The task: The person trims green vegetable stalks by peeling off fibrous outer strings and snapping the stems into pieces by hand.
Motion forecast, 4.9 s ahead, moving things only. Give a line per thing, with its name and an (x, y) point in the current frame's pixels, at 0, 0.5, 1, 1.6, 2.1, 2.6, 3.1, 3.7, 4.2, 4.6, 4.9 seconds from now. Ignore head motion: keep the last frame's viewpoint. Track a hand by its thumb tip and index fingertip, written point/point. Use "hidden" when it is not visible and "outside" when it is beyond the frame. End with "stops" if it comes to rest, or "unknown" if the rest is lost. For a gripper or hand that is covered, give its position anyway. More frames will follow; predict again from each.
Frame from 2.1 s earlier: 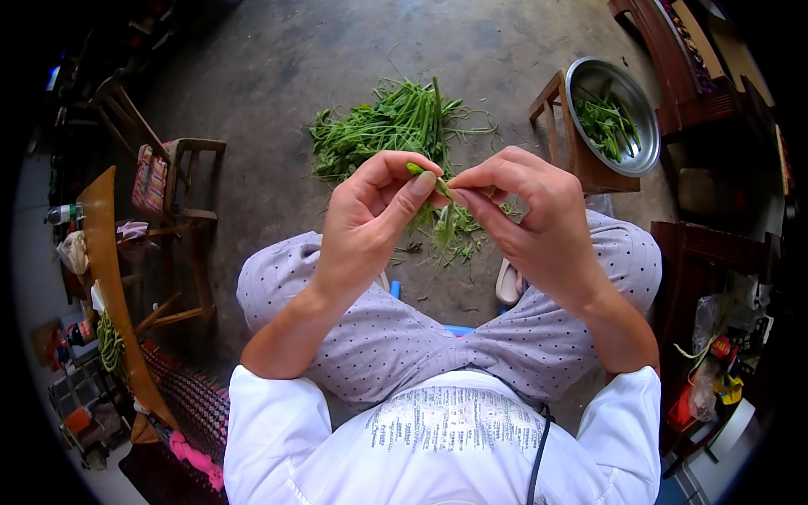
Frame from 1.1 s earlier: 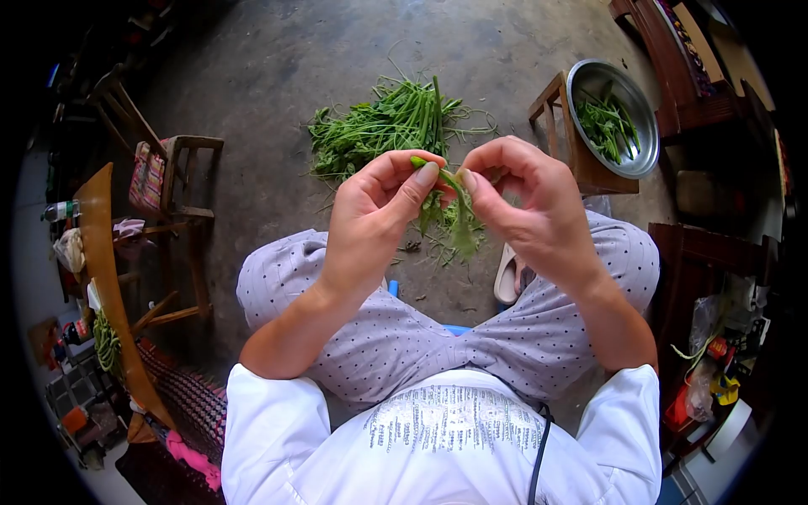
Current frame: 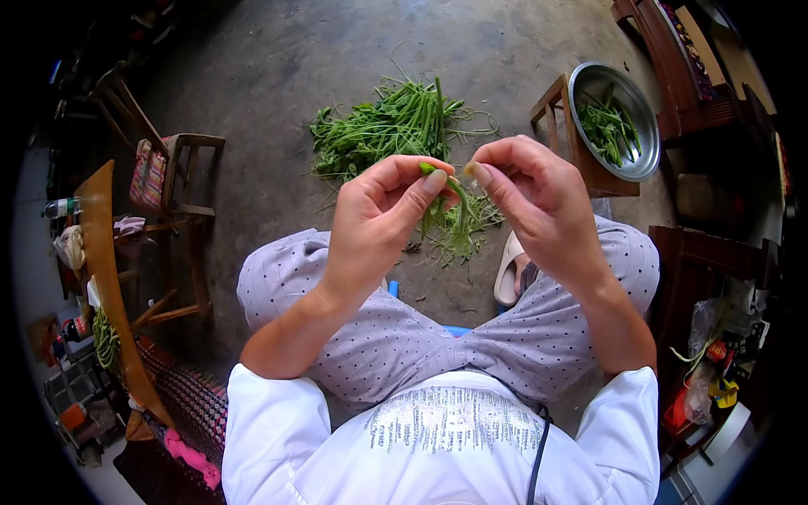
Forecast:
short leafy green shoot: (458, 193) (459, 200) (455, 199) (454, 197) (458, 203) (464, 194) (469, 173) (444, 177) (489, 185) (466, 182) (470, 192)
left hand: (437, 176)/(447, 168) (437, 181)/(449, 167) (419, 174)/(422, 169) (433, 195)/(435, 173) (432, 211)/(432, 192) (448, 200)/(450, 193) (461, 183)/(460, 169) (390, 144)/(405, 130) (329, 131)/(335, 127) (463, 197)/(461, 185) (460, 206)/(454, 189)
right hand: (479, 173)/(480, 167) (460, 186)/(461, 183) (534, 150)/(526, 150) (480, 216)/(485, 197) (492, 218)/(484, 198) (482, 210)/(490, 196) (491, 193)/(496, 175) (491, 207)/(483, 183) (504, 198)/(504, 180) (478, 201)/(483, 190) (490, 198)/(480, 160)

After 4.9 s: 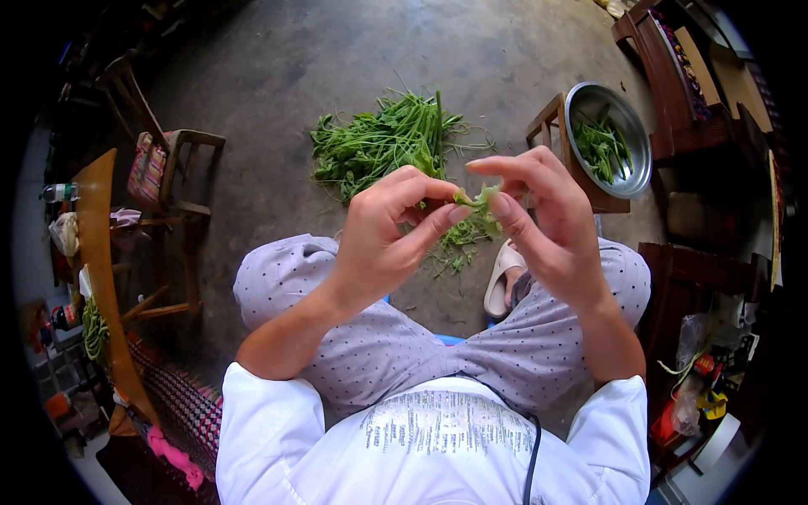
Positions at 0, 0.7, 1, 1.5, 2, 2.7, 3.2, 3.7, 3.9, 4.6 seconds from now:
short leafy green shoot: (472, 199) (472, 216) (450, 197) (606, 141) hidden hidden hidden hidden hidden hidden
long thick green stalk: (439, 122) (439, 122) (439, 122) hidden hidden (446, 129) (447, 104) (474, 115) (489, 147) (458, 151)
left hand: (462, 212)/(457, 196) (460, 212)/(464, 204) (425, 174)/(437, 168) (602, 124)/(599, 121) (542, 100)/(543, 88) (329, 99)/(322, 87) (364, 89)/(357, 79) (484, 118)/(483, 98) (517, 178)/(511, 148) (449, 145)/(465, 122)
right hand: (490, 205)/(483, 170) (489, 201)/(494, 194) (502, 216)/(503, 203) (481, 251)/(474, 239) (493, 219)/(479, 205) (441, 140)/(449, 133) (439, 114)/(439, 109) (523, 131)/(516, 106) (570, 176)/(559, 152) (517, 150)/(512, 138)

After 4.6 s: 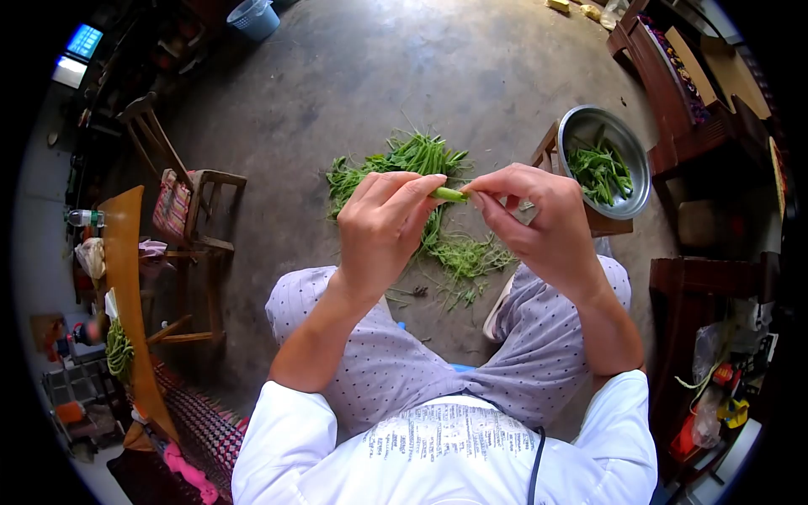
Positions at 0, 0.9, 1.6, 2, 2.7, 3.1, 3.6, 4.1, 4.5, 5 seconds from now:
long thick green stalk: (444, 196) (425, 202) (400, 221) (437, 245) (433, 221) (424, 217) (393, 206) (375, 226) (414, 224) (419, 220)
left hand: (429, 195)/(438, 175) (398, 184)/(413, 172) (369, 203)/(378, 188) (435, 242)/(440, 224) (435, 224)/(434, 215) (413, 212)/(415, 201) (348, 189)/(362, 178) (344, 210)/(357, 201) (408, 232)/(411, 220) (408, 222)/(413, 212)
right hand: (479, 198)/(476, 187) (499, 174)/(477, 173) (478, 215)/(476, 199) (458, 224)/(451, 210) (447, 214)/(437, 211) (443, 197)/(434, 193) (484, 224)/(486, 220) (469, 199)/(476, 192) (437, 224)/(431, 209) (437, 225)/(433, 219)

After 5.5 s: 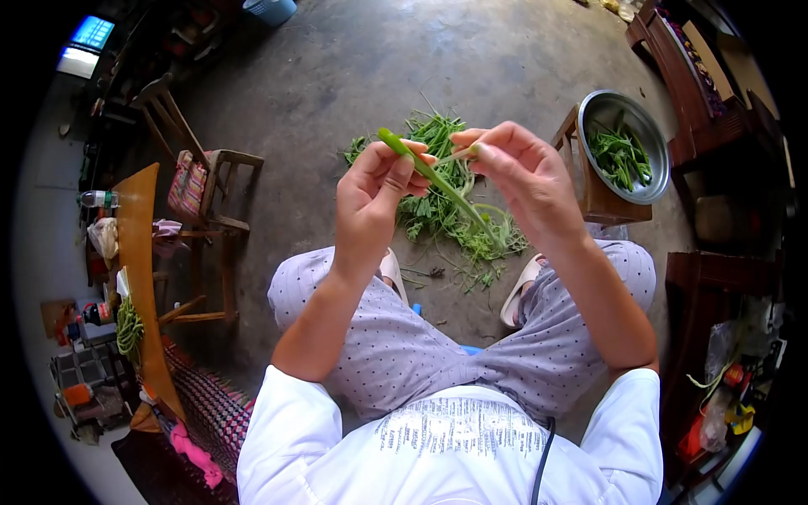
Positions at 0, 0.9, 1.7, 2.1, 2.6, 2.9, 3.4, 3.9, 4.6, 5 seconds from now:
long thick green stalk: (438, 181) (456, 186) (448, 182) (440, 185) (431, 192) (450, 181) (446, 186) (427, 194) (384, 203) (444, 209)
left hand: (406, 154)/(421, 149) (448, 197)/(452, 183) (425, 166)/(435, 156) (383, 146)/(399, 138) (429, 178)/(433, 165) (440, 187)/(444, 171) (432, 176)/(440, 162) (374, 154)/(393, 143) (365, 181)/(374, 163) (433, 211)/(438, 198)
right hand: (484, 145)/(471, 144) (483, 178)/(476, 164) (474, 165)/(462, 161) (531, 209)/(531, 201) (487, 170)/(483, 166) (474, 175)/(469, 162) (478, 160)/(464, 161) (499, 187)/(497, 190) (494, 209)/(501, 208) (460, 198)/(470, 200)

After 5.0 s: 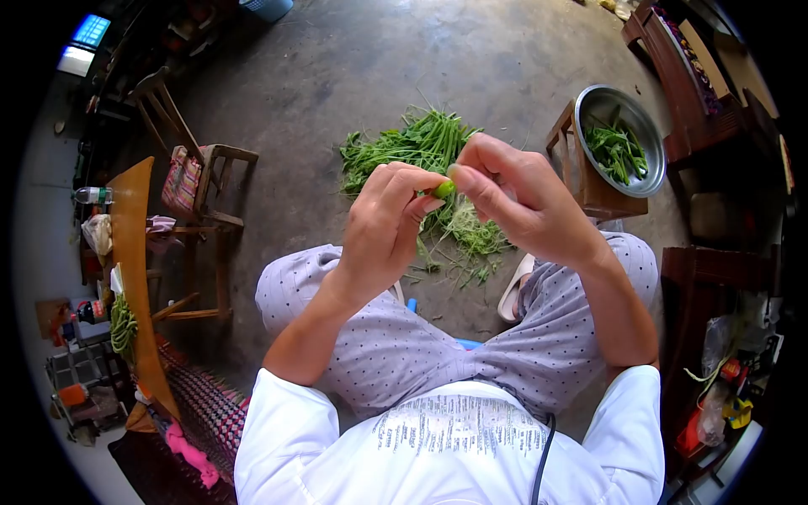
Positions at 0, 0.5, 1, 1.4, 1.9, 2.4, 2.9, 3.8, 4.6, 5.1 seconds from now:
long thick green stalk: (442, 192) (424, 181) (422, 177) (398, 171) (380, 162) (324, 159) (284, 172) (283, 199) (400, 153) (443, 178)
left hand: (430, 196)/(436, 181) (412, 172)/(410, 157) (367, 140)/(377, 133) (315, 135)/(326, 123) (352, 142)/(377, 128) (262, 142)/(284, 123) (224, 167)/(245, 145) (247, 193)/(269, 170) (379, 178)/(372, 167) (424, 184)/(432, 159)
right hand: (458, 179)/(468, 183) (439, 184)/(449, 191) (503, 112)/(490, 131) (466, 201)/(475, 199) (466, 203)/(471, 200) (560, 191)/(563, 192) (578, 210)/(579, 205) (497, 215)/(483, 195) (453, 195)/(447, 186) (462, 196)/(464, 177)

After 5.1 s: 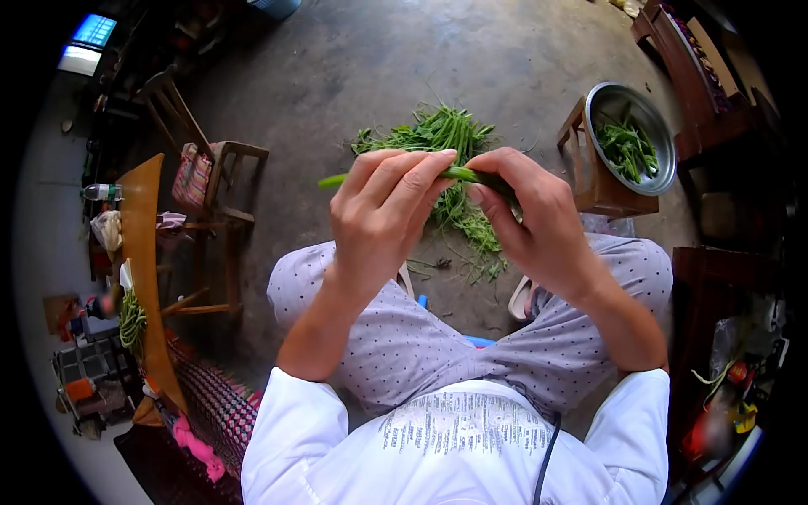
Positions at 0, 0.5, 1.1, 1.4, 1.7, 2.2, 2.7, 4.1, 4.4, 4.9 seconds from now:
long thick green stalk: (457, 173) (461, 150) (468, 161) (467, 157) (460, 154) (451, 146) (435, 172) (535, 190) (569, 157) (505, 163)
left hand: (439, 179)/(446, 154) (450, 164)/(447, 135) (462, 171)/(463, 160) (455, 166)/(461, 154) (453, 160)/(456, 151) (422, 133)/(446, 131) (363, 111)/(388, 99) (650, 65)/(629, 36) (584, 181)/(570, 145) (506, 172)/(498, 147)
right hand: (476, 190)/(478, 171) (473, 170)/(478, 158) (502, 179)/(488, 158) (484, 187)/(477, 162) (472, 168)/(476, 162) (463, 163)/(465, 141) (464, 185)/(463, 168) (538, 200)/(542, 190) (570, 152)/(569, 155) (545, 139)/(541, 124)

